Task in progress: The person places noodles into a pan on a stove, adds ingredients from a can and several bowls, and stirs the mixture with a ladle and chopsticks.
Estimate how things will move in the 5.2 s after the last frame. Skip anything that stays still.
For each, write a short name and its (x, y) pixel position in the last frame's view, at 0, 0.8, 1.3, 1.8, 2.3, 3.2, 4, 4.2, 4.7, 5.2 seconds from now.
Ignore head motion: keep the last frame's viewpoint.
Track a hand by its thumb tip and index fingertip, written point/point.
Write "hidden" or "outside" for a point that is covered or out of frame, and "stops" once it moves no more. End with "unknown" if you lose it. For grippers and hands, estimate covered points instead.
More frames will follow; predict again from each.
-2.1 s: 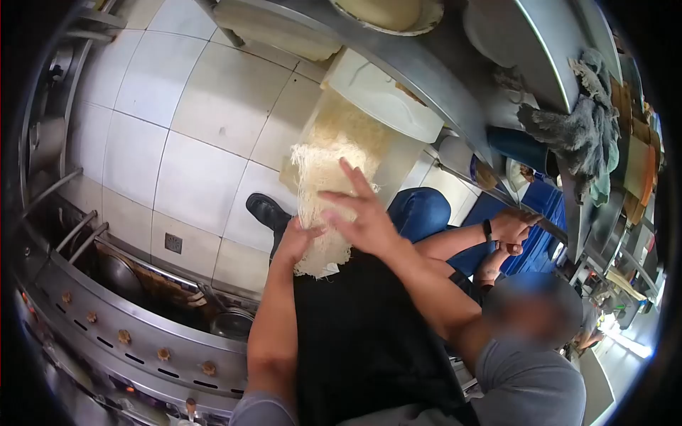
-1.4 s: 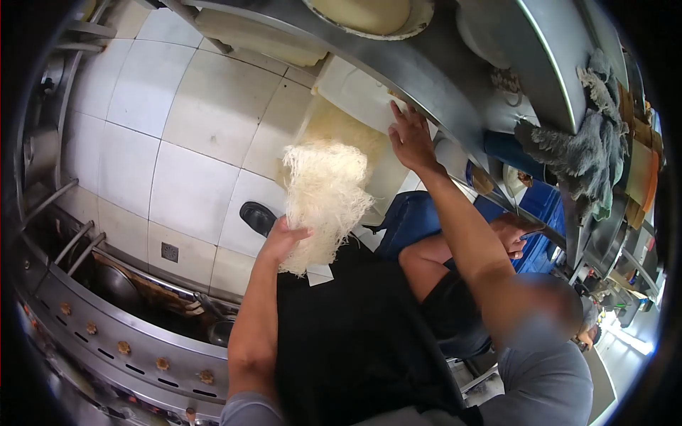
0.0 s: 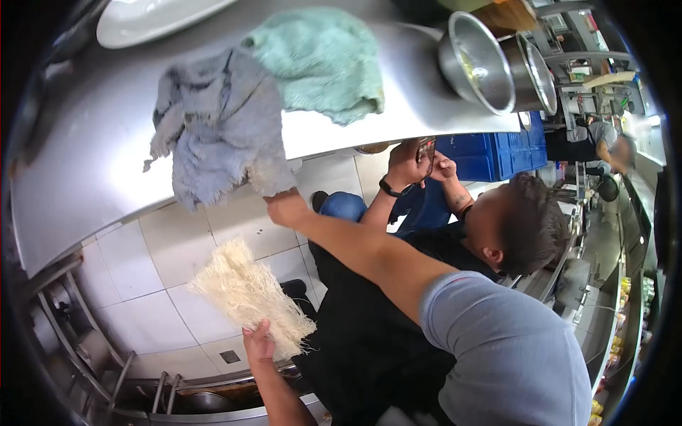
bundle of dried white noodles: (252, 295) outside outside outside outside outside outside outside outside hidden
left hand: (267, 322)/(251, 306) outside outside outside outside outside outside outside outside unknown
right hand: (270, 207)/(264, 195) outside (248, 380)/(236, 382) (362, 257)/(346, 259) outside unknown

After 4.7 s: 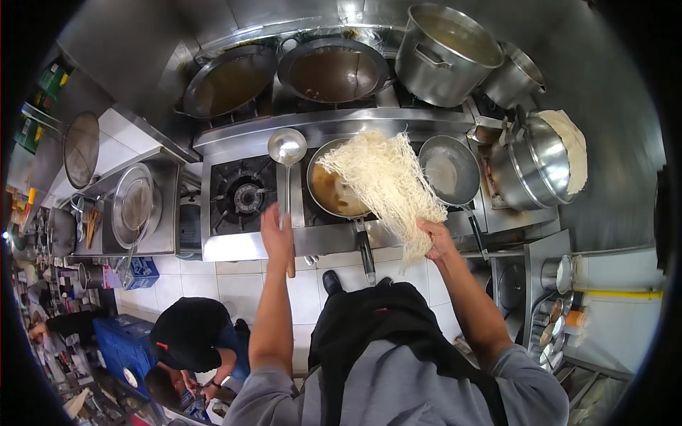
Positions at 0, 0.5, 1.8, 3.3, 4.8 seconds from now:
bundle of dried white noodles: (388, 189) (399, 205) (416, 205) (418, 207) (394, 196)
left hand: (290, 216)/(278, 206) (380, 164)/(391, 161) (389, 166)/(391, 160) (383, 164)/(379, 166) (358, 166)/(358, 166)
right hand: (420, 223)/(410, 211) (427, 230)/(410, 211) (441, 225)/(426, 210) (446, 230)/(425, 211) (423, 215)/(410, 206)

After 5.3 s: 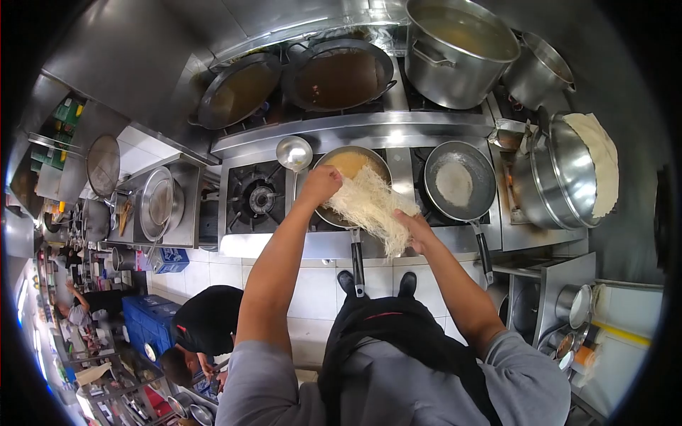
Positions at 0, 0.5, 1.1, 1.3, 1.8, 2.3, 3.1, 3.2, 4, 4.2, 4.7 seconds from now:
bundle of dried white noodles: (371, 207) (364, 207) (363, 211) (369, 207) (366, 206) (377, 204) (373, 199) (372, 204) (365, 204) (365, 202) (357, 204)
steel ladle with wooden handle: (295, 185) (295, 185) (295, 185) (295, 185) (295, 185) (284, 210) (297, 251) (308, 253) (316, 250) (309, 256) (312, 243)
left hand: (338, 181)/(337, 180) (335, 183)/(335, 180) (288, 187)/(289, 184) (231, 264)/(231, 265) (271, 283)/(269, 286) (305, 250)/(303, 255) (316, 280)/(322, 284) (326, 281)/(329, 288) (326, 283)/(319, 281) (320, 289)/(315, 287) (321, 281)/(311, 275)
right hand: (397, 214)/(395, 215) (341, 190)/(341, 176) (352, 186)/(348, 164) (411, 186)/(422, 170) (390, 224)/(400, 214) (416, 205)/(421, 191) (405, 196)/(426, 171) (400, 199)/(419, 172) (384, 190)/(397, 169) (382, 188)/(395, 169) (379, 189)/(391, 165)

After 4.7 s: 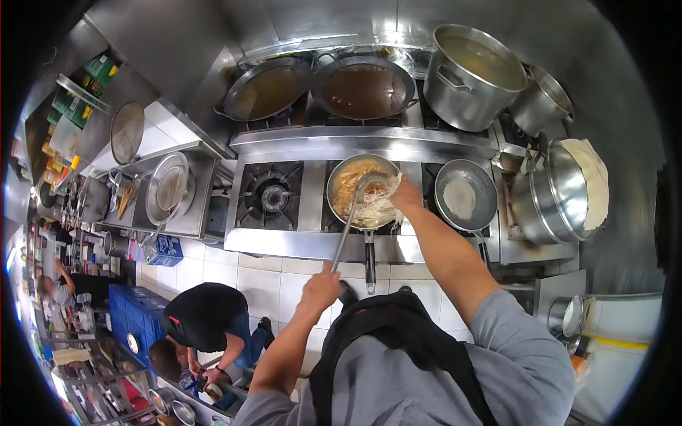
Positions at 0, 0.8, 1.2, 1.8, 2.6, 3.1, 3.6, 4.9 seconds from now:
steel ladle with wooden handle: (347, 228) (341, 224) (352, 227) (352, 233) (329, 227) (330, 228) (344, 232) (350, 240)
left hand: (338, 274)/(327, 269) (327, 279)/(318, 273) (346, 273)/(337, 273) (344, 282)/(337, 282) (322, 278)/(313, 257) (327, 284)/(314, 262) (347, 282)/(331, 261) (351, 273)/(349, 265)
right hand: (395, 196)/(406, 175) (391, 195)/(399, 177) (379, 198)/(387, 178) (381, 197)/(389, 182) (384, 197)/(392, 182) (380, 198)/(388, 173) (374, 194)/(391, 172) (381, 190)/(396, 180)

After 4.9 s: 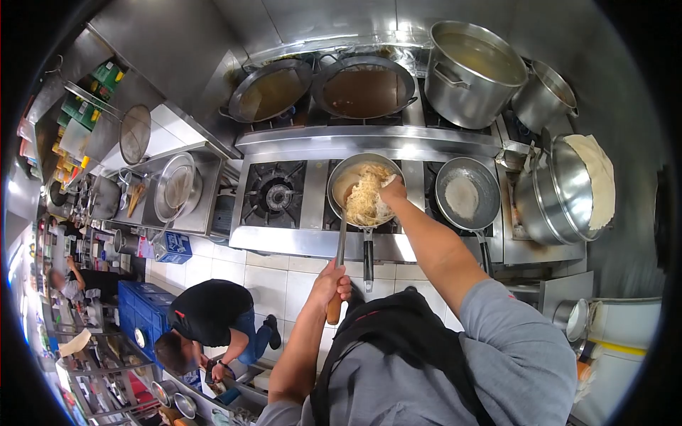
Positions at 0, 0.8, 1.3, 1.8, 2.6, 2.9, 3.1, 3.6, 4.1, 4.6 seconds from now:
steel ladle with wooden handle: (342, 236) (335, 234) (355, 229) (353, 237) (348, 245) (345, 242) (344, 244) (340, 244) (365, 248) (398, 228)
left hand: (345, 269)/(344, 262) (339, 269)/(337, 253) (353, 278)/(342, 255) (347, 289)/(342, 261) (338, 291)/(334, 263) (324, 295)/(323, 265) (329, 295)/(328, 265) (322, 291)/(323, 261) (363, 285)/(355, 264) (401, 252)/(397, 242)
right hand: (380, 188)/(396, 178) (377, 203)/(387, 192) (427, 272)/(427, 274) (454, 302)/(455, 302) (456, 314)/(454, 314) (455, 313)/(454, 314) (454, 319)/(452, 319) (455, 320)/(455, 321) (462, 309)/(462, 309) (464, 310)/(464, 310)

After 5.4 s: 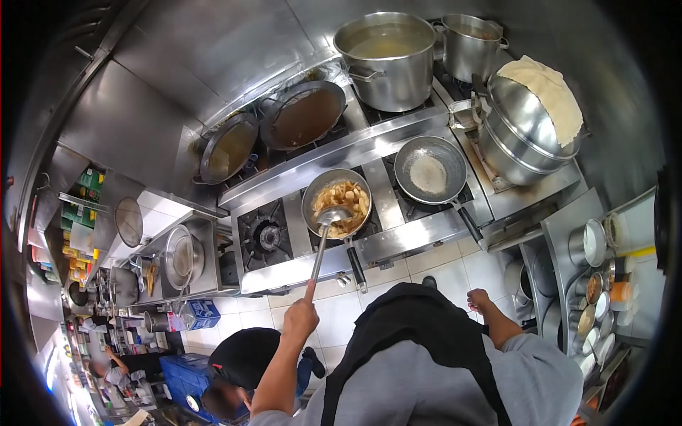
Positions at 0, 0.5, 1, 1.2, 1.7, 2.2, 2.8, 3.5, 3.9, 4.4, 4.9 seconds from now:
steel ladle with wooden handle: (319, 262) (311, 265) (308, 247) (325, 249) (331, 252) (316, 246) (315, 259) (315, 259) (329, 260) (331, 250) (297, 261)
left hand: (311, 308)/(309, 280) (303, 308)/(299, 282) (312, 285)/(304, 260) (322, 293)/(316, 267) (328, 292)/(319, 267) (317, 285)/(309, 261) (318, 299)/(307, 275) (311, 298)/(304, 273) (332, 296)/(324, 275) (323, 277)/(326, 263) (275, 300)/(280, 275)
right hand: (467, 295)/(467, 295) (466, 284)/(466, 285) (468, 297)/(469, 297) (464, 290)/(464, 290) (461, 289)/(461, 289) (462, 287)/(463, 287) (388, 272)/(388, 272) (385, 256)/(380, 264) (456, 285)/(456, 284) (469, 301)/(470, 301) (469, 289)/(470, 289)

